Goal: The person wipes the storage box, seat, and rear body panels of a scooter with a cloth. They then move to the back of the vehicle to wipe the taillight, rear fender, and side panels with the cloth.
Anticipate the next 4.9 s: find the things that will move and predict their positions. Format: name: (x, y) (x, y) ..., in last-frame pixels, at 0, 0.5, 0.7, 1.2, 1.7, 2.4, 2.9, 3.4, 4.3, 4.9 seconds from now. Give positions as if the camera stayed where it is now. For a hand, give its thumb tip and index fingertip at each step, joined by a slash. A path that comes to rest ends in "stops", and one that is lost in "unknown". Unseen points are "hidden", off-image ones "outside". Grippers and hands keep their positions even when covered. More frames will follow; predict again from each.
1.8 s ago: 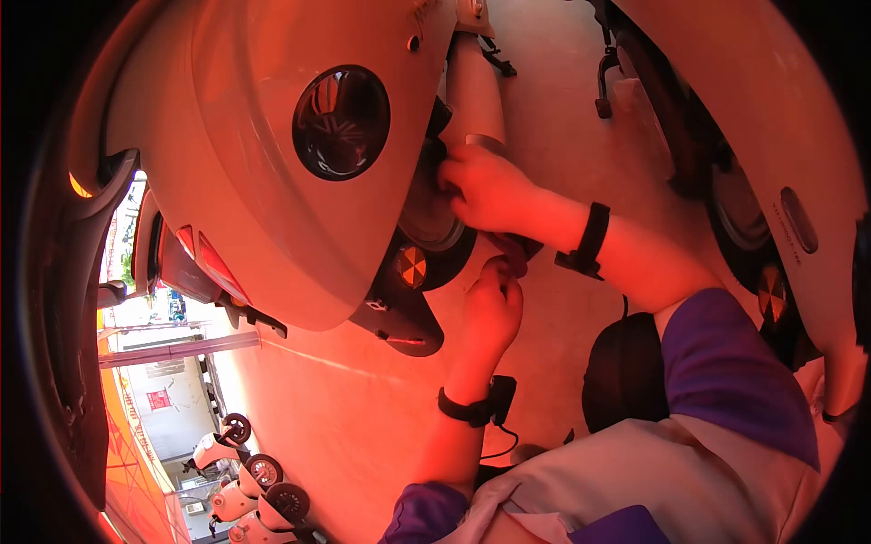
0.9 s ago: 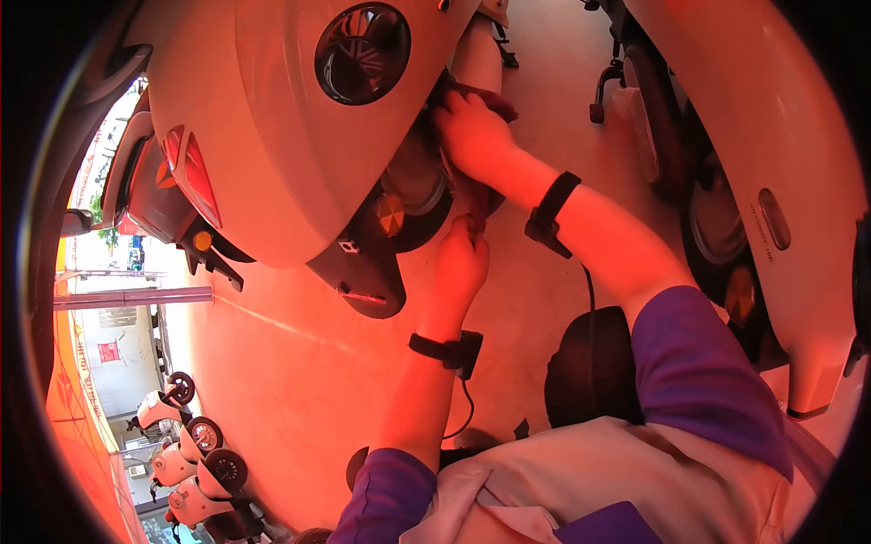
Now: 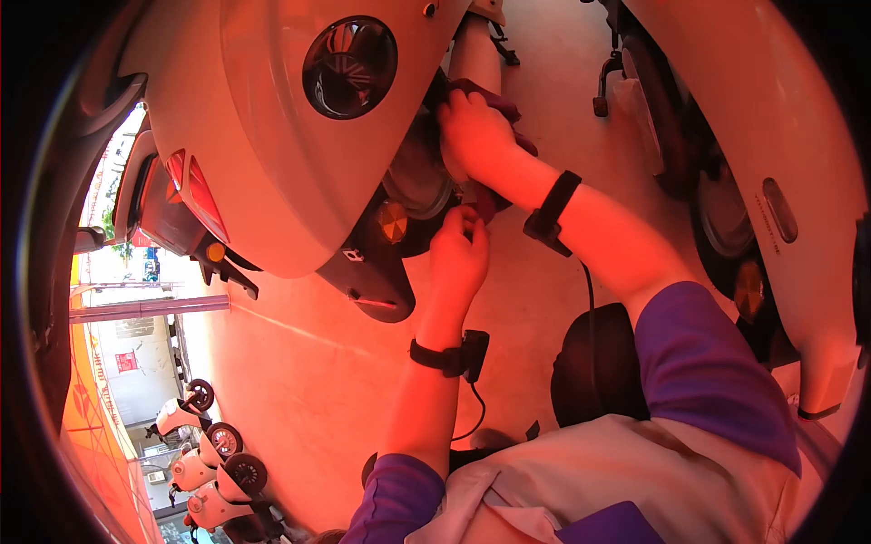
purple cleaning cloth: (483, 184) (481, 179) (486, 192) (492, 190) (508, 81) (497, 198) (484, 210) (474, 173) (418, 235) (400, 289)
left hand: (476, 223)/(470, 216) (478, 244)/(475, 240) (484, 242)/(480, 238) (496, 228)/(491, 223) (487, 166)/(480, 155) (510, 252)/(501, 254) (483, 260)/(478, 260) (482, 260)/(477, 253) (434, 293)/(423, 290) (383, 319)/(377, 312)
right hand: (455, 133)/(451, 122) (488, 208)/(482, 202) (486, 194)/(483, 195) (495, 152)/(504, 150) (463, 63)/(470, 43) (500, 134)/(478, 148) (487, 178)/(468, 180) (468, 210)/(456, 198) (392, 221)/(382, 190) (381, 245)/(367, 235)

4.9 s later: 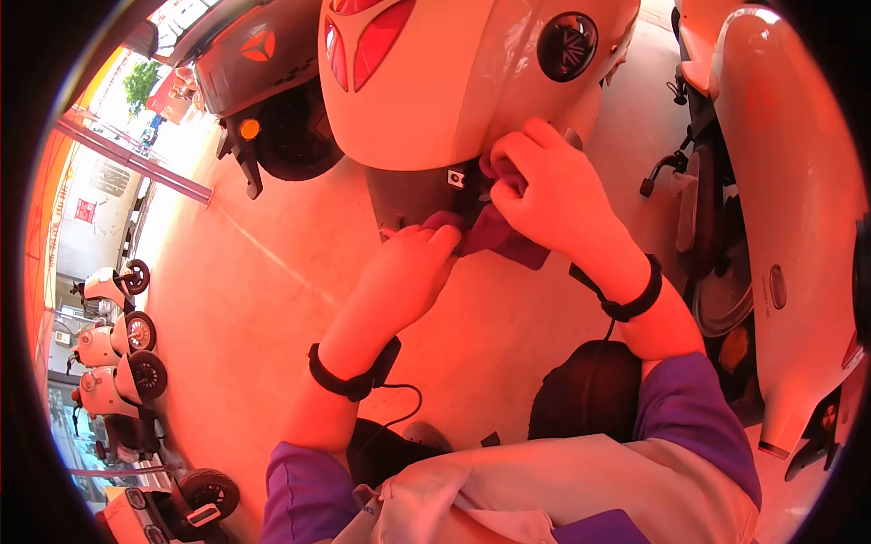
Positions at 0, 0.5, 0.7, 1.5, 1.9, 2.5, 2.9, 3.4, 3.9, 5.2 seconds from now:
purple cleaning cloth: (494, 228) (392, 234) (365, 235) (368, 207) (411, 240) (589, 290) (633, 404) (824, 405) (791, 451) (806, 196)
left hand: (450, 252)/(449, 243) (391, 242)/(395, 223) (349, 227)/(345, 214) (373, 215)/(365, 203) (414, 282)/(407, 283) (568, 299)/(572, 288) (596, 354)/(613, 345) unknown
right hand: (507, 182)/(503, 166) (403, 246)/(394, 226) (373, 218)/(346, 188) (377, 221)/(341, 202) (429, 264)/(413, 250) (573, 339)/(586, 291) (641, 425)/(660, 411) unknown

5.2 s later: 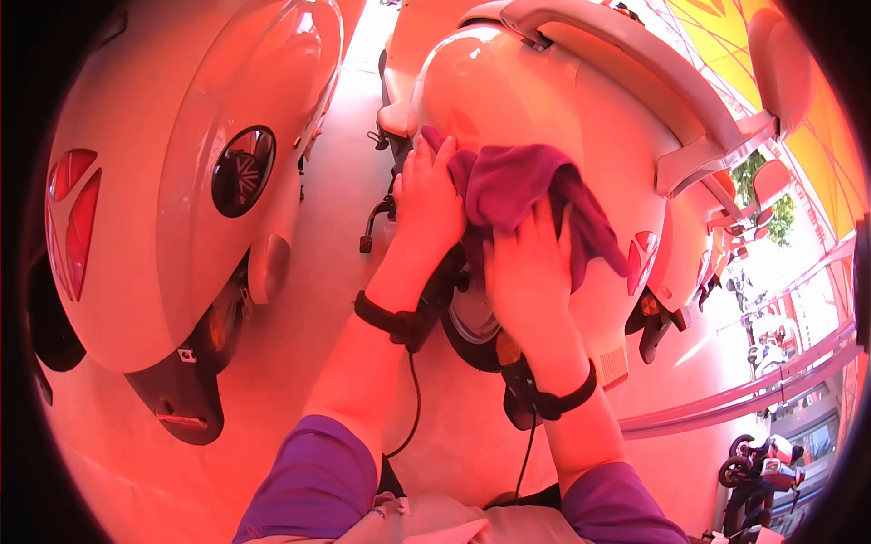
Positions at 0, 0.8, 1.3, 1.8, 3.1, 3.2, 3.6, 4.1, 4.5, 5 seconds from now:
purple cleaning cloth: (524, 197) (547, 153) (566, 227) (551, 228) (538, 252) (578, 277) (600, 284) (644, 309) (632, 350) (637, 362)
left hand: (455, 186)/(440, 137) (519, 178)/(486, 126) (564, 279)/(564, 257) (557, 232)/(534, 169) (558, 249)/(553, 209) (601, 297)/(602, 243) (590, 266)/(592, 212) (649, 301)/(671, 249) (608, 342)/(625, 322) (600, 390)/(613, 379)
right hand: (494, 239)/(502, 196) (527, 144)/(530, 103) (578, 336)/(592, 275) (530, 282)/(543, 245) (545, 319)/(548, 298) (571, 347)/(575, 326) (592, 350)/(600, 330) (619, 352)/(620, 336) (622, 379)/(624, 369) (640, 370)/(638, 375)

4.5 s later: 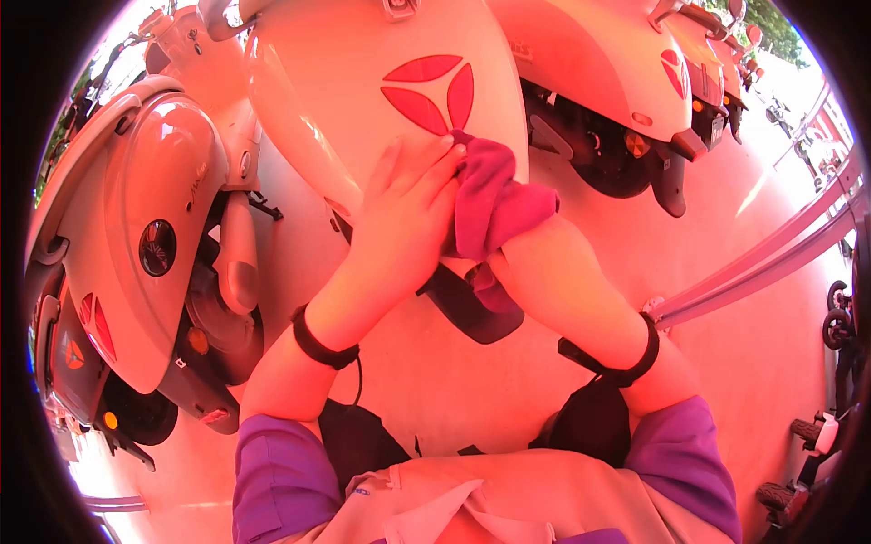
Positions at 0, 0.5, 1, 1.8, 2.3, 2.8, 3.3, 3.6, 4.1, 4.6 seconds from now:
purple cleaning cloth: (493, 204) (508, 217) (453, 221) (504, 216) (498, 191) (507, 184) (507, 201) (537, 230) (448, 253) (548, 260)
left hand: (447, 209)/(458, 174) (448, 275)/(455, 255) (418, 252)/(416, 236) (476, 248)/(476, 235) (456, 230)/(462, 214) (444, 217)/(452, 201) (461, 227)/(463, 218) (486, 266)/(490, 258) (378, 271)/(403, 261) (492, 318)/(500, 307)
right hand: (491, 249)/(493, 234) (538, 225)/(545, 235) (477, 228)/(474, 212) (516, 222)/(516, 211) (518, 206)/(502, 185) (534, 199)/(523, 183) (524, 203)/(516, 190) (536, 219)/(537, 212) (441, 295)/(428, 290) (544, 252)/(527, 216)

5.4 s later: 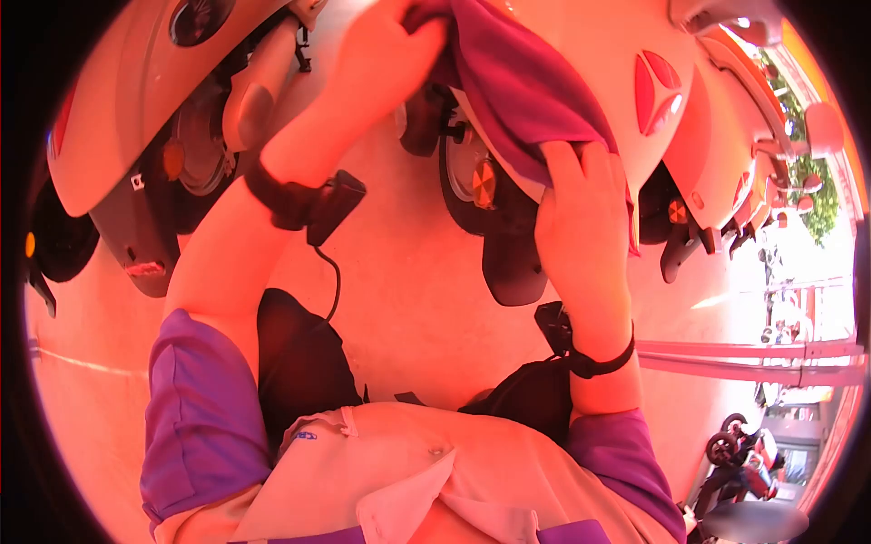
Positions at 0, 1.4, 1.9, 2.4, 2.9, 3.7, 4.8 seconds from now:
purple cleaning cloth: (524, 95) (419, 102) (403, 105) (406, 105) (407, 161) (398, 205) (426, 185)
left hand: (439, 16)/(432, 11) (417, 92)/(422, 69) (412, 69)/(413, 50) (421, 64)/(421, 46) (413, 126)/(419, 94) (426, 153)/(430, 145) (444, 117)/(435, 118)
right hand: (559, 185)/(549, 147) (380, 171)/(380, 152) (377, 132)/(375, 117) (380, 136)/(379, 119) (399, 217)/(392, 204) (405, 233)/(398, 220) (421, 265)/(423, 244)

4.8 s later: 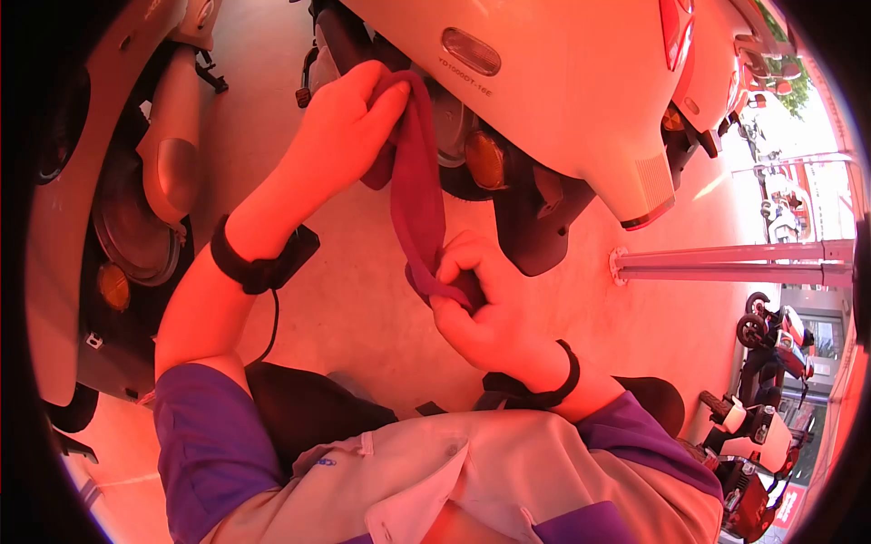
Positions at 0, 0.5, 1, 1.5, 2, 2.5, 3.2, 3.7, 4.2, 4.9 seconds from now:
purple cleaning cloth: (415, 190) (460, 280) (536, 219) (485, 201) (471, 216) (476, 250) (558, 239) (583, 237) (569, 241) (551, 245)
left hand: (406, 92)/(393, 96) (478, 224)/(497, 208) (499, 181)/(509, 159) (437, 133)/(442, 128) (473, 143)/(468, 143) (508, 217)/(488, 210) (510, 240)/(522, 225) (524, 270)/(556, 252) (519, 265)/(562, 242) (502, 275)/(538, 263)
right hand: (444, 291)/(440, 270) (473, 306)/(473, 289) (583, 228)/(609, 194) (549, 216)/(547, 188) (517, 267)/(511, 254) (488, 291)/(482, 282) (575, 233)/(595, 203) (602, 223)/(623, 196) (578, 242)/(590, 214) (562, 257)/(566, 231)

